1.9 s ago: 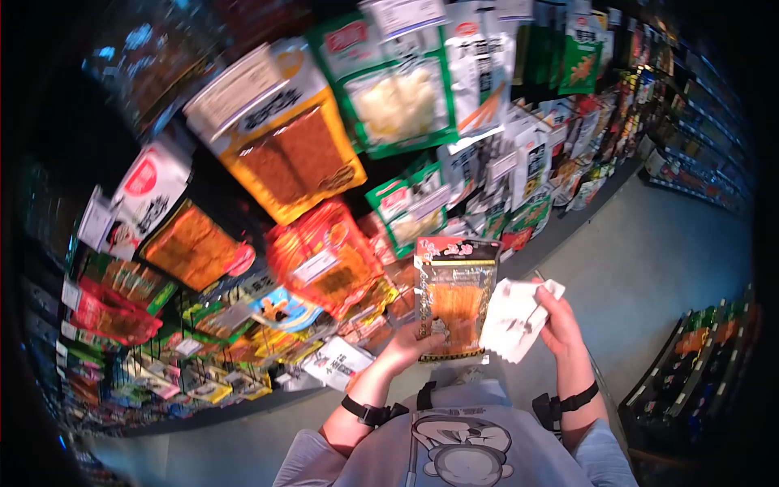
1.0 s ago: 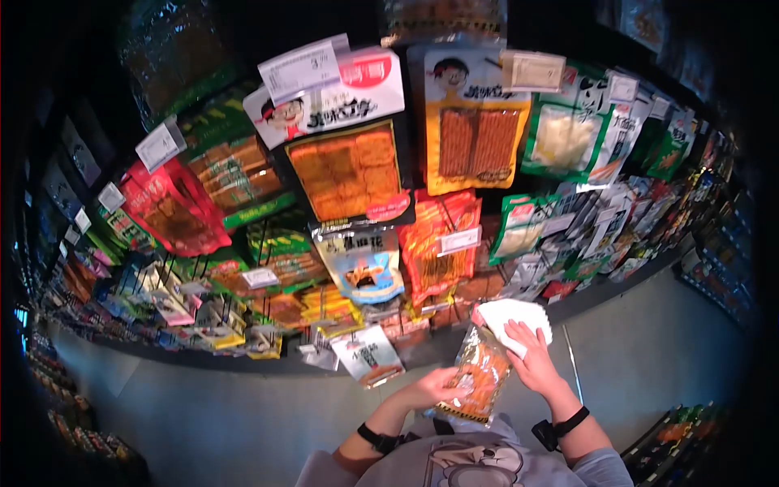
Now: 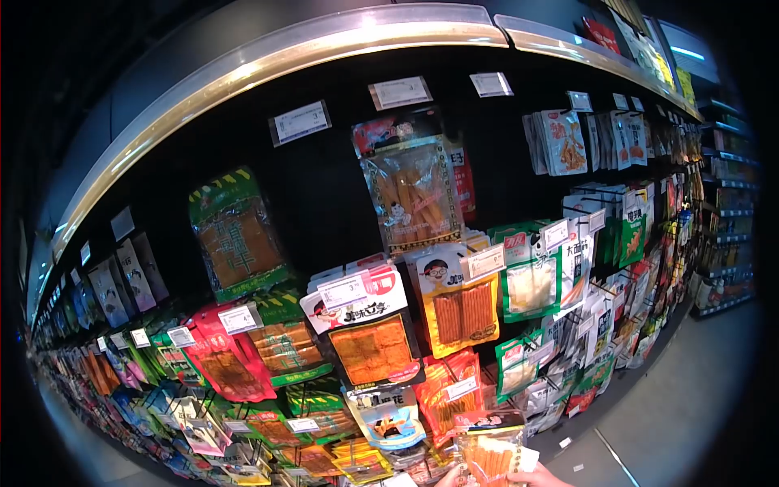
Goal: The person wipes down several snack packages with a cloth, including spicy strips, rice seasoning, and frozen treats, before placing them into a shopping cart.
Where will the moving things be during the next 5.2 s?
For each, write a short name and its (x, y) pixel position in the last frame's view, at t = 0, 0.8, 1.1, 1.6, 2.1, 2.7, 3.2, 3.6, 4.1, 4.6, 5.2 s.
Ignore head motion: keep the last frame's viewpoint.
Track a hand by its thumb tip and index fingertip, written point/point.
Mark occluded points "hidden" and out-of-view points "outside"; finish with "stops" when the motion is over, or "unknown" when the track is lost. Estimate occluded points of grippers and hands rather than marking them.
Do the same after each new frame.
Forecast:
clear spicy strip packet with black and red top: (492, 450) (463, 437) (469, 420) (451, 419) (480, 414) (489, 417) (494, 420) (479, 415) (496, 417) (509, 400) (434, 299)
white cleaning cloth: (527, 460) (507, 482) (516, 469) (537, 472) outside outside outside (552, 486) (522, 472) (507, 474) (483, 426)
left hand: (480, 486)/(468, 463) (455, 468)/(440, 452) (473, 467)/(456, 438) (448, 455)/(455, 438) (470, 453)/(482, 437) (470, 445)/(487, 432) (474, 443)/(487, 435) (472, 441)/(485, 431) (489, 445)/(483, 417) (467, 449)/(449, 414) (404, 365)/(398, 331)
right hand: (527, 452)/(522, 439) (501, 466)/(499, 450) (504, 466)/(502, 452) (542, 447)/(539, 430) (535, 461)/(535, 458) (541, 462)/(541, 460) (544, 462)/(543, 462) (557, 447)/(560, 434) outside/(525, 442) (522, 454)/(518, 439) (488, 365)/(497, 299)

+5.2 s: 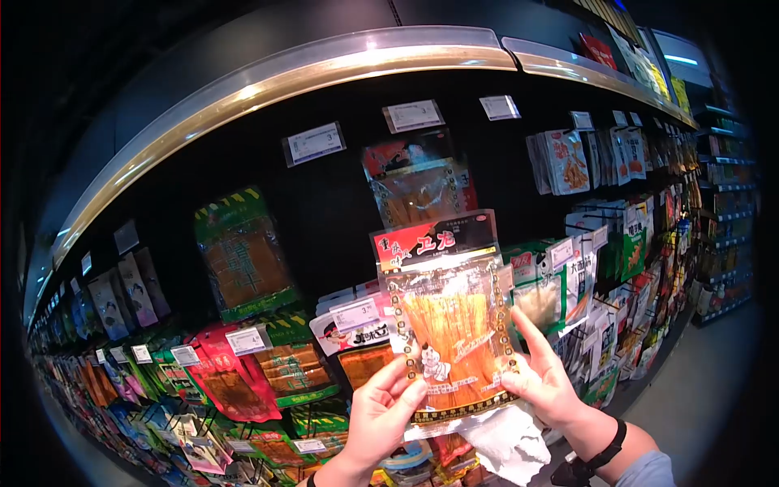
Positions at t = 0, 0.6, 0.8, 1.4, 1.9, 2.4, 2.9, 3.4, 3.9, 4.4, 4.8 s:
clear spicy strip packet with black and red top: (448, 320) (435, 216) (438, 212) (430, 215) (421, 205) stops
white cleaning cloth: (502, 441) (498, 311) (502, 298) (499, 294) (535, 312) (549, 414) (544, 396) (546, 275) (530, 245) (532, 256) (542, 273)
red snack packet with crown-shaped top: (466, 189) (466, 189) (466, 189) (466, 189) (466, 189) (466, 189) (466, 189) (466, 189) (458, 195) (476, 194) (493, 193)
left hand: (422, 386)/(414, 353) (412, 245)/(398, 219) (417, 236)/(405, 211) (420, 241)/(409, 222) (436, 286)/(393, 246) (506, 417)/(499, 379) (536, 395)/(530, 380) (537, 279)/(538, 263) (524, 246)/(513, 238) (520, 258)/(507, 239) (527, 273)/(516, 256)
right hand: (506, 382)/(510, 318) (494, 238)/(485, 189) (496, 227)/(484, 182) (486, 228)/(479, 190) (529, 280)/(528, 249) (548, 380)/(539, 370) (544, 368)/(535, 341) (529, 173)/(521, 174) (473, 186)/(467, 191) (489, 170)/(489, 176) (524, 167)/(521, 174)

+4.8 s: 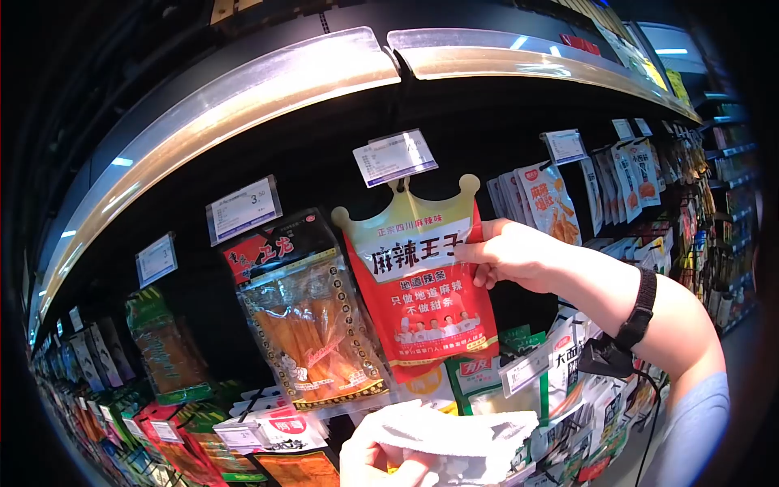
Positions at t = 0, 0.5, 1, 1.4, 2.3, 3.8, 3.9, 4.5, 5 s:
white cleaning cloth: (453, 443) outside outside outside hidden hidden outside outside outside
red snack packet with crown-shaped top: (421, 285) (423, 286) (430, 304) (430, 304) (430, 304) (430, 304) (430, 304) (430, 304) hidden
left hand: (424, 444)/(413, 414) outside/(390, 484) outside outside unknown
right hand: (455, 250)/(459, 256) (479, 254)/(474, 250) outside outside unknown

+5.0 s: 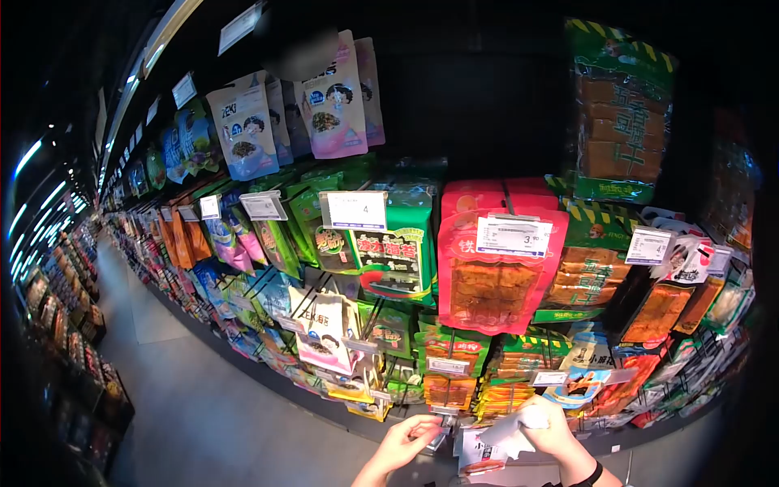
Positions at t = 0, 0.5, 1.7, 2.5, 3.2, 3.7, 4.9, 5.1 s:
white cleaning cloth: (511, 431) (530, 425) (588, 418) (592, 415) outside outside outside outside
cream and blue fried dough twist pouch: (582, 375) (582, 375) (582, 375) (587, 383) (575, 444) (565, 478) (556, 459) (553, 458)
left hand: (435, 431)/(438, 418) (450, 432)/(452, 418) (474, 438)/(476, 430) (483, 441)/(484, 434) (515, 458)/(521, 451) outside/(519, 485) (481, 479)/(501, 459) (479, 483)/(501, 459)
right hand: (520, 423)/(517, 414) (544, 418)/(539, 408) (596, 401)/(596, 399) (600, 398)/(599, 392) (587, 471)/(587, 464) outside outside outside

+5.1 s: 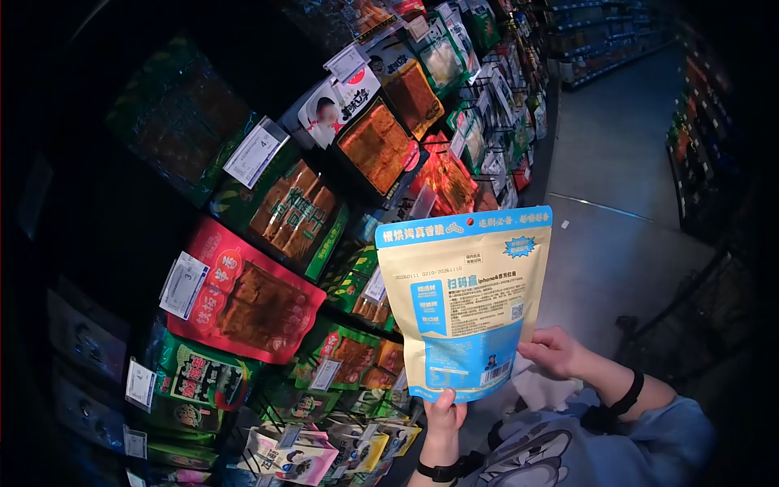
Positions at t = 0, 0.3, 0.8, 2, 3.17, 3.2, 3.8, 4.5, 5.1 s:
white cleaning cloth: (543, 386) (541, 385) (537, 385) (542, 382) (540, 291) (538, 287) (484, 218) (479, 213) (466, 217)
cream and blue fried dough twist pouch: (463, 303) (461, 304) (464, 306) (484, 309) (474, 300) (472, 296) (440, 243) (439, 242) (427, 244)
left hand: (450, 389)/(440, 358) (450, 390)/(438, 356) (448, 389)/(436, 358) (479, 385)/(457, 357) (454, 310)/(457, 303) (452, 305)/(456, 298) (423, 255)/(430, 256) (425, 256)/(429, 256) (413, 258)/(417, 259)
right hand: (521, 349)/(512, 348) (519, 348)/(510, 349) (515, 348)/(510, 351) (520, 347)/(518, 333) (505, 275)/(504, 281) (501, 268)/(502, 275) (453, 206)/(454, 216) (449, 204)/(450, 215) (435, 205)/(439, 212)

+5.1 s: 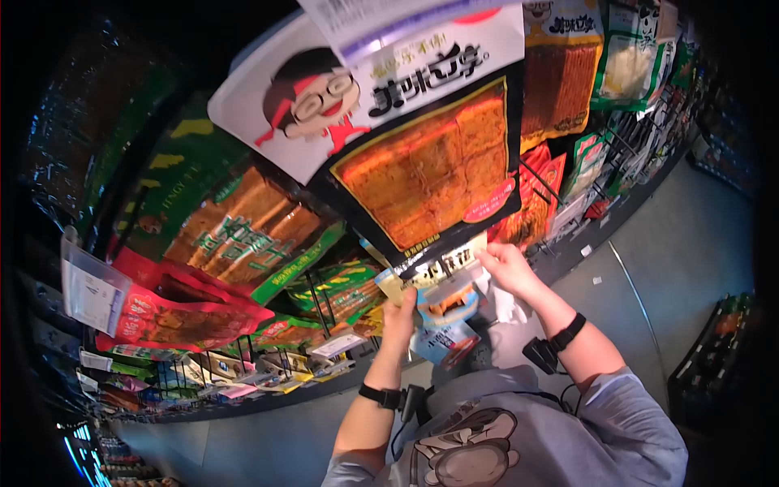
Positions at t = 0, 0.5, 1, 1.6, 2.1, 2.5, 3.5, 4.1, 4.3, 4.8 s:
white cleaning cloth: (503, 298) (502, 316) (520, 376) (478, 476) outside outside outside (275, 481) (270, 460) (265, 398)
cream and blue fried dough twist pouch: (439, 285) (444, 270) stops
left hand: (412, 293)/(416, 292) (398, 297)/(400, 289) (364, 383)/(369, 378) (347, 421)/(351, 418) (355, 437)/(360, 435) (362, 467)/(366, 464) (297, 479)/(301, 474) (274, 480)/(267, 461) (269, 454)/(267, 442) (256, 396)/(257, 389)
right hand: (479, 255)/(480, 258) (490, 270)/(487, 261) (524, 333)/(517, 336) (482, 458)/(493, 449) outside/(533, 486) outside outside (276, 480)/(274, 469) (257, 458)/(258, 445) (279, 361)/(281, 346)

